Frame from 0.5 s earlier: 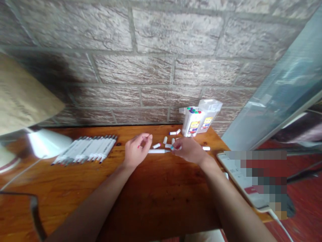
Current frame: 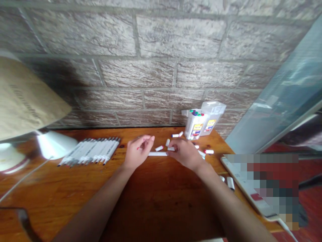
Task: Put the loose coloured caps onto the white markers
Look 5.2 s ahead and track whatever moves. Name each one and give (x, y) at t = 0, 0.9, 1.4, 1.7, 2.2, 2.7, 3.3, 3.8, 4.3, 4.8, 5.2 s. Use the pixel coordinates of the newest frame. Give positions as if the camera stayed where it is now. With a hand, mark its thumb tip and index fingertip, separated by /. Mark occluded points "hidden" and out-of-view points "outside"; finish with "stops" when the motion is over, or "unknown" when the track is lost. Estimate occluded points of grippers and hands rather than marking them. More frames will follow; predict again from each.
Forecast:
white marker: (158, 154) (154, 144) (157, 151) (160, 152) (158, 151) (156, 149) (161, 152) (163, 148) (160, 147) (153, 140) (154, 142)
left hand: (154, 139)/(153, 141) (153, 131)/(159, 131) (159, 138)/(165, 139) (160, 138)/(168, 140) (161, 139)/(167, 141) (163, 138)/(166, 141) (163, 137)/(165, 143) (164, 138)/(165, 147) (157, 133)/(161, 138) (148, 129)/(151, 134) (149, 128)/(152, 134)
right hand: (169, 153)/(169, 148) (158, 146)/(154, 149) (151, 154)/(152, 158) (151, 154)/(153, 159) (152, 150)/(152, 158) (153, 147)/(152, 157) (154, 146)/(155, 156) (156, 144)/(155, 156) (156, 142)/(153, 149) (215, 184)/(215, 174) (223, 183)/(218, 181)

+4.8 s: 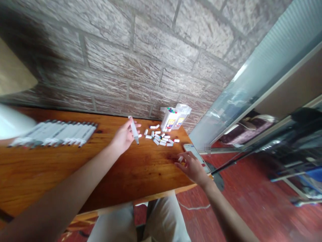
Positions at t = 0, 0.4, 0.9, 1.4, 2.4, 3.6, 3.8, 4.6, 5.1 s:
white marker: (134, 130) (134, 131) (136, 130) (120, 122) (131, 120) (151, 127) (154, 132) (152, 132) (153, 125)
white marker cap: (181, 159) (182, 160) (172, 146) (142, 125) (145, 127) hidden hidden hidden hidden
left hand: (132, 118)/(135, 123) (134, 117)/(135, 123) (135, 119)/(136, 123) (114, 114)/(116, 114) (129, 115)/(130, 117) (147, 134)/(144, 143) (150, 138)/(146, 144) (149, 138)/(147, 142) (145, 133)/(140, 138)
right hand: (178, 162)/(178, 156) (182, 160)/(179, 160) (170, 149)/(171, 147) (142, 126)/(142, 123) (146, 127)/(146, 126) (155, 121)/(152, 120) (170, 117)/(155, 119) (163, 118)/(155, 123) (158, 120)/(155, 120)

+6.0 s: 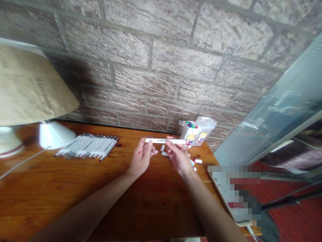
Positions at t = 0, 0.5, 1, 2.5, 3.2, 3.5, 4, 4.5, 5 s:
white marker: (165, 141) (161, 145) (163, 144) (167, 144) (168, 142) (166, 145) (147, 151) (149, 163) (148, 162)
left hand: (152, 143)/(152, 147) (148, 139)/(149, 146) (149, 142)/(150, 147) (161, 154)/(162, 151) (162, 156)/(163, 151) (162, 155)/(163, 150) (146, 135)/(146, 141) (156, 143)/(153, 152) (153, 139)/(151, 151)
right hand: (167, 143)/(166, 140) (161, 149)/(161, 141) (163, 150)/(163, 141) (166, 143)/(166, 136) (163, 145)/(163, 136) (164, 145)/(164, 138) (148, 160)/(148, 158) (140, 179)/(142, 175) (140, 178)/(140, 174)

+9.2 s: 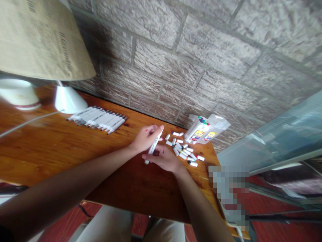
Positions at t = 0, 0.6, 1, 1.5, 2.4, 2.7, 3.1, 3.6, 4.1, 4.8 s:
left hand: (166, 126)/(159, 137) (166, 127)/(160, 137) (165, 130)/(161, 139) (165, 130)/(162, 139) (167, 132)/(163, 140) stops

